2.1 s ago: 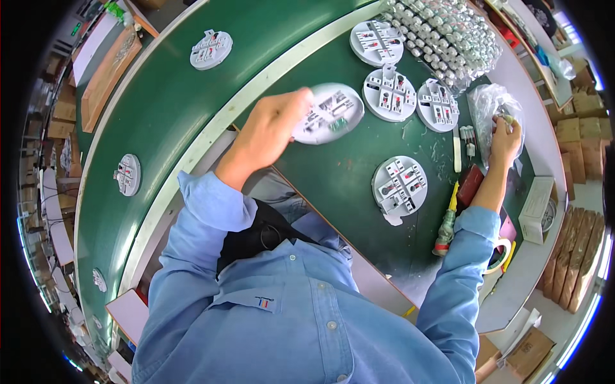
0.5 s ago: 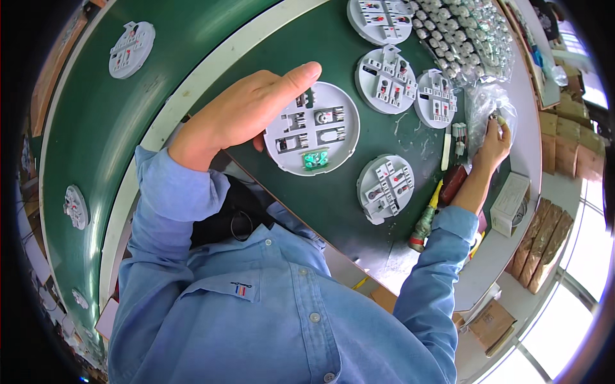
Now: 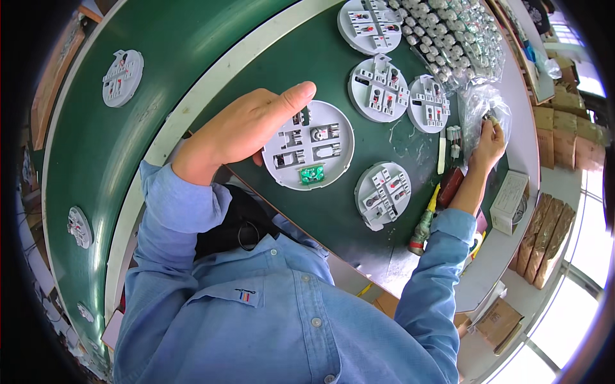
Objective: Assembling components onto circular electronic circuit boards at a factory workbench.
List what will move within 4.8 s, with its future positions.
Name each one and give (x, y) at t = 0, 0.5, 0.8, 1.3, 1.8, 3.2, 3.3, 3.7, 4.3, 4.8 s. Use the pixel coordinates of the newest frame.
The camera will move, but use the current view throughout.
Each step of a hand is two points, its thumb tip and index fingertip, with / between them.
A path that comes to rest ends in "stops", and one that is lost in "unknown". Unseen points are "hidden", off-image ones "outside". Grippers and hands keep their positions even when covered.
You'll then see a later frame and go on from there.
round white plastic board: (307, 145) (192, 21) (149, 21) stops
round white plastic board: (122, 78) (122, 78) (118, 85) (112, 94) (282, 111) (295, 112) (295, 112) (295, 106) (303, 100) (303, 100)
small silver motor with wires: hidden hidden hidden hidden hidden hidden hidden (500, 45) (312, 162) (304, 116)
left hand: (309, 86)/(287, 148) (192, 3)/(193, 46) (143, 42)/(132, 33) (94, 83)/(96, 80) (256, 91)/(257, 76) (289, 151)/(279, 88) (289, 151)/(279, 88) (291, 144)/(280, 82) (301, 170)/(309, 142) (278, 128)/(276, 77)
right hand: (486, 120)/(487, 117) (484, 126)/(486, 121) (480, 121)/(483, 116) (489, 128)/(490, 125) (359, 174)/(371, 161) (488, 44)/(500, 47) (487, 47)/(499, 49) (495, 49)/(509, 42) (327, 180)/(322, 157) (308, 132)/(306, 107)

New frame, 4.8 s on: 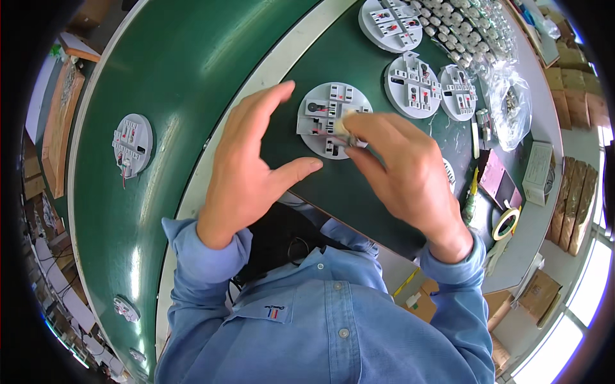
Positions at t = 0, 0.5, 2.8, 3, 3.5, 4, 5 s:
round white plastic board: (334, 120) (336, 97) (357, 104) (357, 99) (366, 92) (383, 87) (393, 83)
taped screwdriver with yellow tip and red end: (470, 201) hidden (436, 87) (417, 85) (418, 89) (473, 172) (468, 158)
small silver motor with wires: (344, 138) (322, 125) (338, 111) (338, 111) (338, 111) hidden hidden
left hand: (317, 158)/(302, 100) (330, 150)/(314, 81) (339, 142)/(334, 80) (338, 140)/(337, 76) (345, 132)/(346, 71) (378, 109)/(385, 87) (358, 127)/(369, 80)
right hand: (354, 157)/(348, 129) (328, 136)/(312, 109) (412, 98)/(435, 75) (391, 103)/(412, 75) (392, 105)/(411, 81) (467, 184)/(480, 176) (492, 107)/(496, 99)

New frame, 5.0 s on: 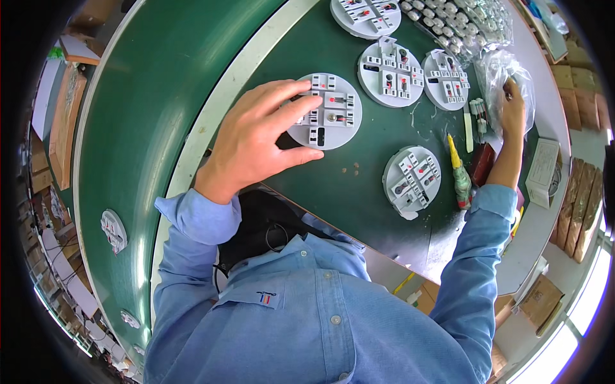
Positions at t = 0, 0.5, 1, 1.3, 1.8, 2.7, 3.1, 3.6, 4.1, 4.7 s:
round white plastic board: (323, 111) (279, 122) (268, 119) (275, 114) (276, 108) outside (193, 4) stops
round white plastic board: hidden hidden hidden hidden hidden (189, 21) (201, 27) (263, 72) (322, 115) (324, 111)
left hand: (310, 151)/(313, 95) (271, 71)/(287, 122) (275, 69)/(288, 122) (270, 70)/(284, 123) (268, 69)/(287, 118) outside/(253, 7) (195, 7)/(194, 5) (226, 62)/(225, 58) (320, 139)/(315, 83) (321, 155)/(315, 87)
right hand: (500, 87)/(505, 77) (500, 90)/(502, 80) (509, 88)/(511, 86) (507, 90)/(512, 86) (507, 93)/(509, 89) (505, 102)/(507, 98) (502, 98)/(503, 94) (527, 117)/(528, 111) (346, 141)/(348, 130) (336, 144)/(337, 126)

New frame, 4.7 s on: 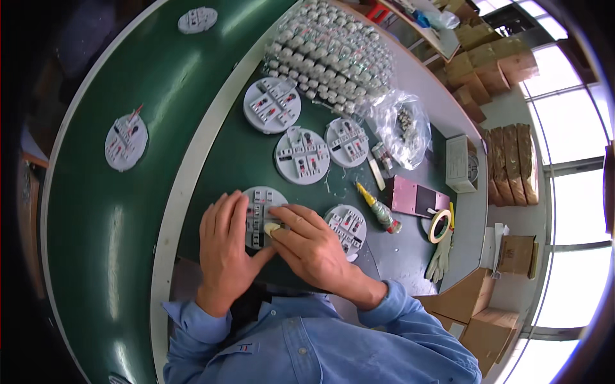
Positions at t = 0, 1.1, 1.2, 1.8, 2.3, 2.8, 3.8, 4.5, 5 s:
round white plastic board: (261, 217) (255, 206) (255, 206) (255, 206) (255, 206) (248, 192) (257, 191) (255, 183) (262, 175)
taped screwdriver with yellow tip and red end: (380, 210) (380, 210) (380, 210) (380, 210) (380, 210) (380, 210) (401, 200) (266, 187) (302, 139)
small silver motor with wires: hidden hidden (297, 221) (281, 251) (243, 208) (236, 207) (248, 174) stops
left hand: (269, 248)/(244, 197) (261, 237)/(233, 195) (268, 245)/(243, 204) (278, 260)/(278, 232) (239, 225)/(222, 177) (251, 222)/(234, 175) (251, 221)/(235, 176) (256, 213)/(240, 170) (258, 202)/(243, 160)
right hand: (280, 238)/(276, 225) (349, 152)/(349, 121) (318, 220)/(309, 204) (297, 258)/(289, 253) (259, 216)/(254, 208) (251, 211)/(244, 204) (397, 222)/(406, 202) (252, 205)/(255, 172) (267, 173)/(277, 139)

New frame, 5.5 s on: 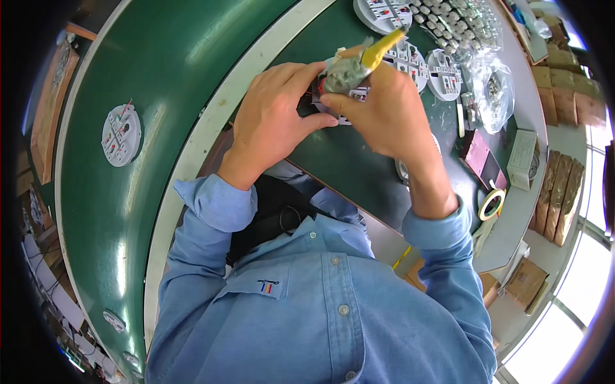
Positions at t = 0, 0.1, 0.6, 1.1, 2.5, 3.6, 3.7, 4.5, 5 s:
round white plastic board: (343, 95) (348, 93) (348, 85) (349, 83) (367, 70) (379, 63) (377, 61) (378, 57) (384, 49)
taped screwdriver with yellow tip and red end: (357, 65) (370, 58) (388, 72) (404, 72) (425, 85) (461, 159) stops
small silver motor with wires: (326, 91) (326, 91) (326, 91) (326, 91) (326, 91) (326, 91) (326, 91) (326, 91) (366, 37)
left hand: (327, 119)/(325, 69) (329, 117)/(328, 65) (330, 113)/(329, 57) (332, 111)/(335, 55) (360, 101)/(375, 48) (384, 77)/(392, 61) (384, 74)/(392, 60) (356, 83)/(371, 35) (372, 69)/(369, 32)
right hand: (336, 98)/(344, 67) (343, 88)/(351, 60) (351, 98)/(350, 62) (360, 93)/(364, 58) (406, 94)/(422, 65) (459, 168)/(475, 155) (441, 144)/(461, 123) (487, 89)/(490, 83) (483, 94)/(485, 85)

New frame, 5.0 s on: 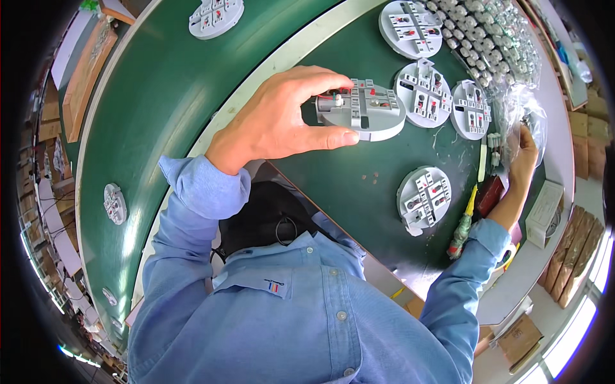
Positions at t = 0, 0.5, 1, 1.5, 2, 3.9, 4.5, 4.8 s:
round white plastic board: (361, 109) (347, 85) (344, 93) (341, 97) (340, 98) (312, 6) (257, 5) (257, 5)
round white plastic board: (215, 15) (215, 15) (215, 15) (215, 15) (215, 15) (215, 15) (162, 84) (198, 136)
left hand: (345, 139)/(347, 85) (308, 55)/(321, 95) (301, 60)/(313, 105) (298, 64)/(303, 106) (297, 63)/(298, 105) (287, 7)/(293, 19) (175, 47)/(177, 46) (250, 62)/(249, 60)
right hand: (508, 134)/(512, 123) (519, 127)/(522, 121) (523, 126)/(525, 122) (522, 127)/(523, 125) (520, 130)/(524, 125) (523, 144)/(525, 139) (524, 130)/(526, 124) (535, 137)/(536, 134)

